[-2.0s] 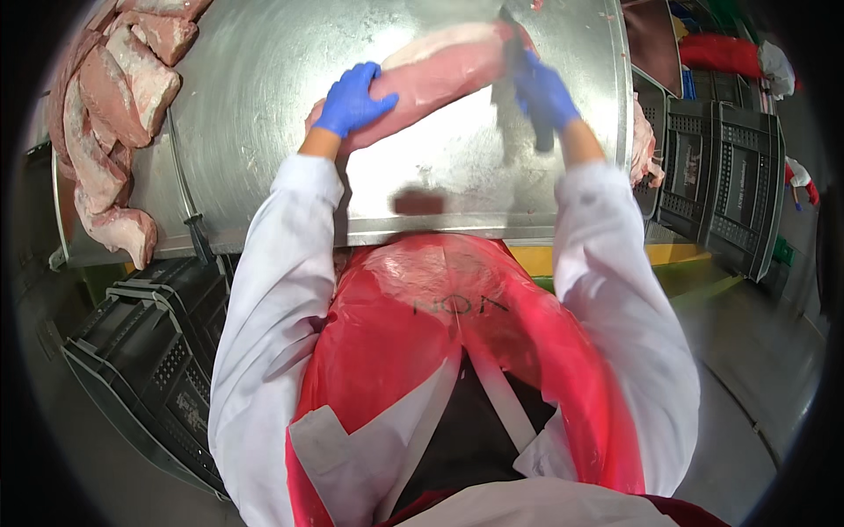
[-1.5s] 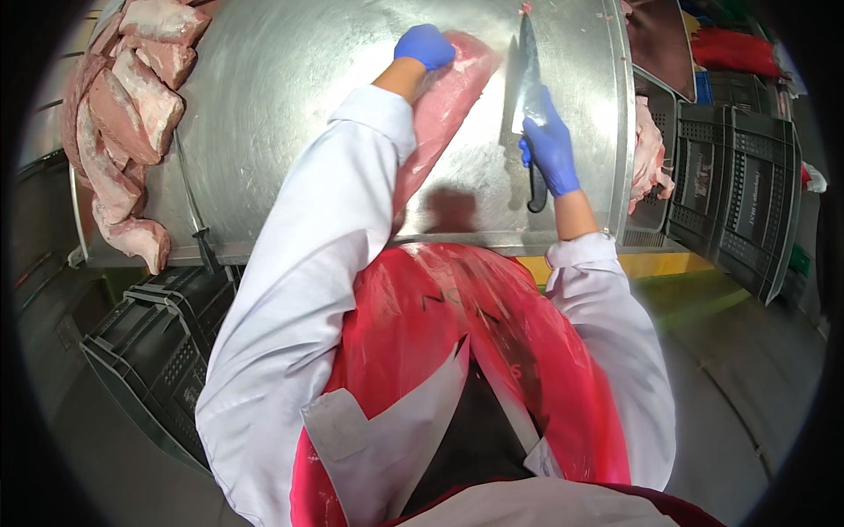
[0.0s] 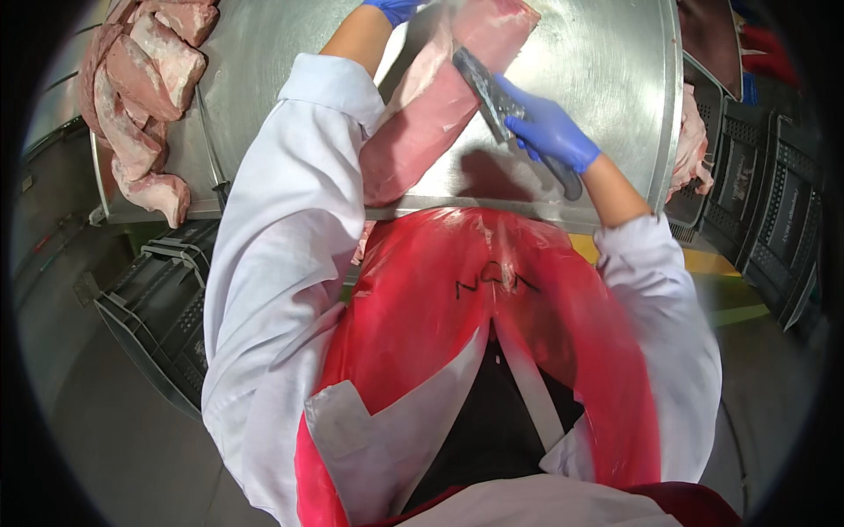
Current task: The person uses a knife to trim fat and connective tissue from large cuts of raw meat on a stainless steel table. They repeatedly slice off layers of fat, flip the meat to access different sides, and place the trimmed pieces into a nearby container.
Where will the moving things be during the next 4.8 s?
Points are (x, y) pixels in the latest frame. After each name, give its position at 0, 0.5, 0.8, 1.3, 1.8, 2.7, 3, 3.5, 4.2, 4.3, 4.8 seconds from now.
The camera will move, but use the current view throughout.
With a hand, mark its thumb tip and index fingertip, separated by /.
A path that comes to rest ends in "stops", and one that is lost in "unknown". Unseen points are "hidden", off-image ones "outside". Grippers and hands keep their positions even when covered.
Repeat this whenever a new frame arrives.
large black-handled knife: (501, 112) (475, 88) (472, 107) (432, 131) (381, 173) outside outside (452, 12) (452, 34) (458, 37) (481, 58)
long pink pork loin: (442, 103) (441, 105) (435, 103) (414, 98) (407, 93) (481, 83) (491, 74) (509, 84) (516, 88) (518, 89) (507, 92)
pale fat strip: (425, 37) (422, 53) (411, 58) (356, 83) (230, 191) hidden hidden hidden hidden hidden hidden
left hand: outside outside outside outside (69, 177)/(73, 186) (468, 172)/(465, 148) (433, 26)/(410, 11) (423, 23)/(417, 20) (412, 30)/(408, 24) (411, 28)/(407, 23) (380, 17)/(381, 12)
right hand: (506, 113)/(494, 75) (460, 72)/(458, 34) (462, 97)/(457, 59) (440, 139)/(424, 101) (405, 187)/(376, 151) outside (493, 19)/(505, 6) (474, 35)/outside (474, 54)/(446, 19) (484, 60)/(453, 26) (501, 68)/(463, 44)

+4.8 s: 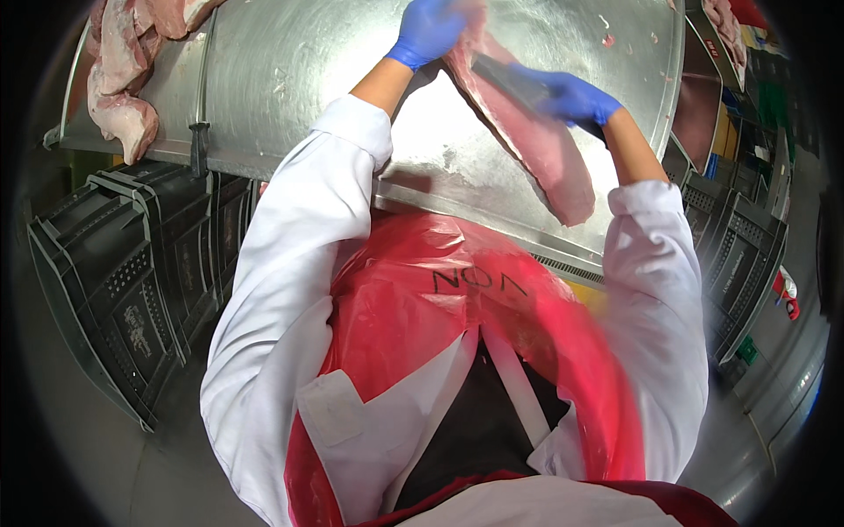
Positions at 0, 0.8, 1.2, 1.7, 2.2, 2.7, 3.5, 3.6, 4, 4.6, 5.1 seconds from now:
large black-handled knife: (517, 84) (553, 183) (562, 203) (579, 237) (576, 236) (571, 170) (565, 121) (557, 153) (534, 158) (541, 201) (608, 254)
long pink pork loin: (525, 121) (528, 128) (528, 128) (528, 128) (528, 128) (528, 128) (533, 131) (528, 128) (530, 127) (452, 144) hidden
thin meat trimming strip: (466, 33) (446, 115) (432, 226) (426, 228) (320, 242) (292, 223) hidden hidden hidden hidden hidden
left hand: (454, 13)/(456, 9) (371, 70)/(374, 60) (335, 259)/(334, 254) (290, 290)/(271, 276) (183, 333)/(149, 317) (292, 163)/(276, 127) (500, 142)/(509, 110) (497, 141)/(504, 109) (495, 137)/(504, 106) (449, 121)/(451, 108) (559, 157)/(573, 111)
right hand: (532, 99)/(505, 66) (594, 219)/(570, 187) (581, 222)/(569, 196) (606, 273)/(592, 244) (593, 267)/(586, 238) (560, 185)/(562, 177) (564, 148)/(570, 141) (553, 182)/(561, 169) (533, 174)/(540, 166) (544, 236)/(547, 225) (597, 271)/(598, 264)

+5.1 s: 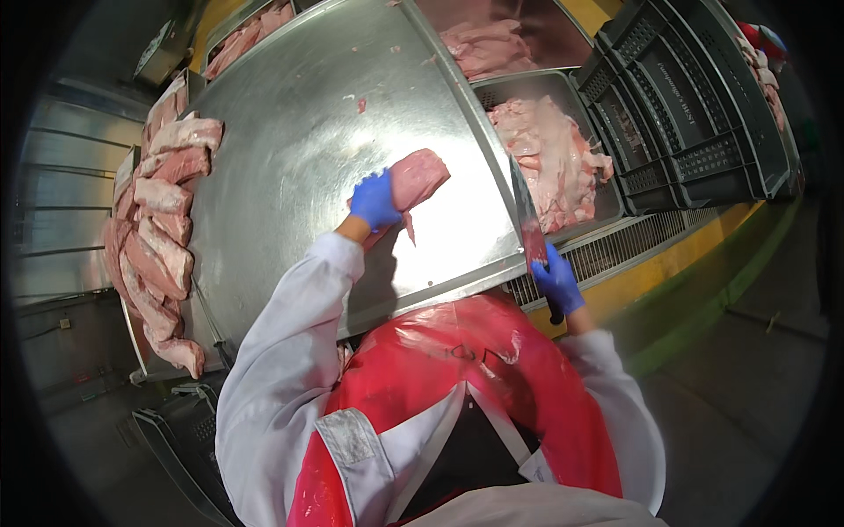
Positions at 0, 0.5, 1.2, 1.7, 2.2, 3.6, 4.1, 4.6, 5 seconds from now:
large black-handled knife: (533, 240) (476, 202) (428, 187) (437, 184) (433, 186) (397, 203) (316, 190) (302, 181) (300, 201)
half pork loin piece: (402, 187) outside hidden hidden hidden hidden hidden hidden hidden
fat-covered pork loin: hidden hidden (164, 210) (174, 201) (159, 208) (260, 272) (285, 243) stops
left hand: (406, 218)/(387, 178) (385, 6)/(401, 9) (178, 209)/(177, 219) (179, 201)/(180, 200) (172, 218)/(174, 215) (245, 254)/(245, 252) (288, 221)/(251, 199) (290, 226)/(256, 196) (290, 224)/(256, 194)
right hand: (533, 264)/(536, 255) (485, 234)/(485, 230) (436, 213)/(433, 204) (443, 212)/(443, 209) (436, 213)/(436, 212) (393, 212)/(397, 211) (292, 167)/(297, 144) (282, 167)/(285, 144) (291, 194)/(282, 168)

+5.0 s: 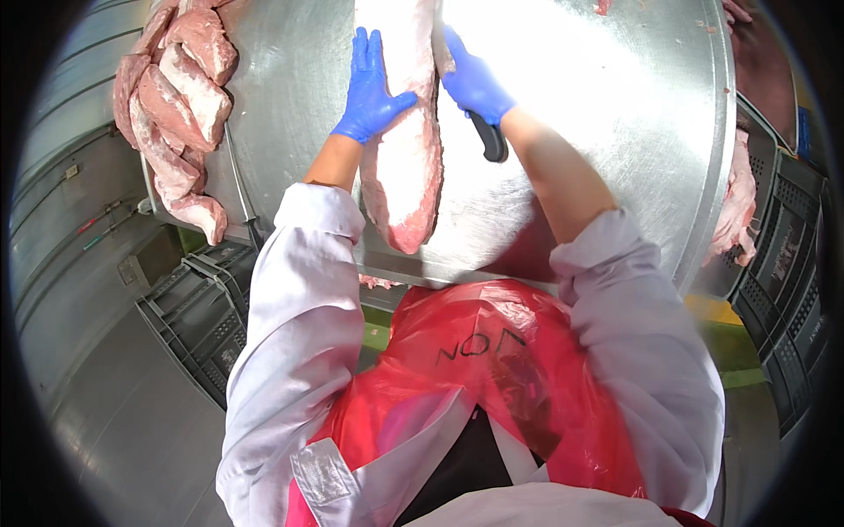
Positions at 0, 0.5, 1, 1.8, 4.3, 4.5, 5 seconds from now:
large black-handled knife: (451, 72) (452, 122) (497, 292) (546, 180) (351, 195) (371, 272) (471, 16)
fat-covered pork loin: (401, 119) (407, 131) (402, 136) (404, 119) (366, 171) stops
reddish meat trimming strip: hidden hidden hidden hidden (240, 234) (213, 263) (305, 281)
left hand: (416, 95)/(374, 31) (418, 73)/(367, 21) (436, 100)/(384, 44) (436, 165)/(374, 121) (132, 159)/(141, 149) (107, 272)/(104, 260) (276, 315)/(260, 306)
right hand: (439, 56)/(439, 10) (450, 138)/(457, 86) (508, 322)/(517, 277) (558, 210)/(557, 154) (372, 212)/(348, 178) (382, 262)/(341, 245) (463, 32)/outside

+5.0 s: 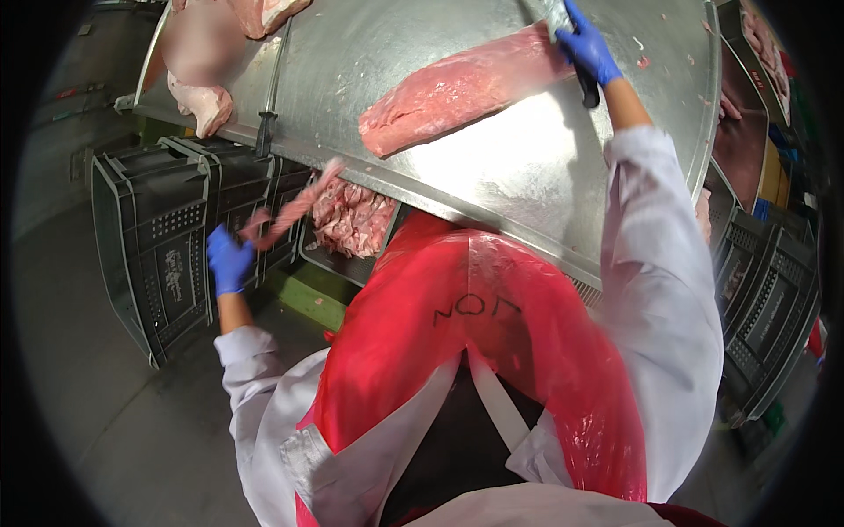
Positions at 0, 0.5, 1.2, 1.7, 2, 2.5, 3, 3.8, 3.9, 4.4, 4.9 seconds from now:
large black-handled knife: (564, 29) (608, 48) (651, 203) (645, 142) (623, 155) (619, 161) (624, 141) (638, 185) (638, 146) (613, 105) (593, 150)
fat-covered pork loin: (468, 86) (483, 77) (537, 111) (566, 86) (562, 85) (560, 88) (562, 85) (546, 85) (546, 80) (559, 84) (562, 87)
left hand: (247, 238)/(231, 224) (438, 124)/(426, 72) (503, 102)/(536, 68) (513, 85)/(524, 59) (513, 86)/(523, 61) (517, 88)/(526, 63) (524, 92)/(534, 68) (601, 110)/(596, 106) (602, 107)/(598, 104) (616, 74)/(613, 76) (631, 36)/(632, 38)
right hand: (555, 36)/(562, 1) (601, 47)/(609, 35) (637, 210)/(664, 199) (646, 137)/(673, 133) (617, 158)/(641, 144) (614, 162)/(635, 146) (611, 152)/(633, 136) (631, 190)/(654, 169) (627, 160)/(648, 136) (612, 132)/(619, 96) (593, 151)/(596, 114)

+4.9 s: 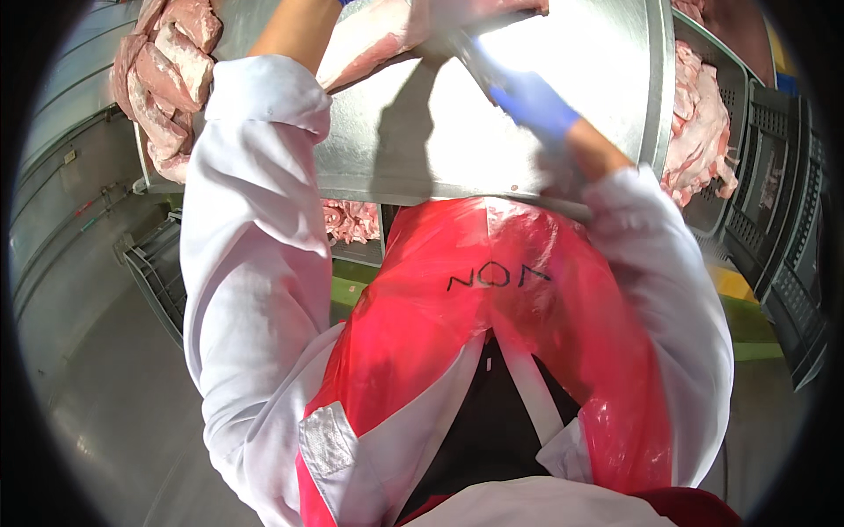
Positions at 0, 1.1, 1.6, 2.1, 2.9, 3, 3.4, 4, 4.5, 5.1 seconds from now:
large black-handled knife: (483, 71) (383, 82) (356, 106) (333, 100) (428, 179) (478, 194) (568, 144) (460, 153) (449, 133) (496, 136)
fat-covered pork loin: (415, 24) hidden hidden (368, 38) (398, 45) (398, 45) (398, 45) (398, 45) (398, 45) hidden
long flat strip of fat and meat: hidden hidden hidden (216, 117) (275, 12) (316, 78) (466, 122) (445, 100) (458, 97) (463, 108)
right hand: (482, 73)/(466, 30) (382, 92)/(383, 49) (353, 102)/(351, 61) (315, 92)/(316, 65) (463, 202)/(443, 176) (519, 221)/(498, 192) (585, 175)/(581, 144) (501, 167)/(479, 144) (494, 160)/(473, 134) (537, 160)/(519, 132)

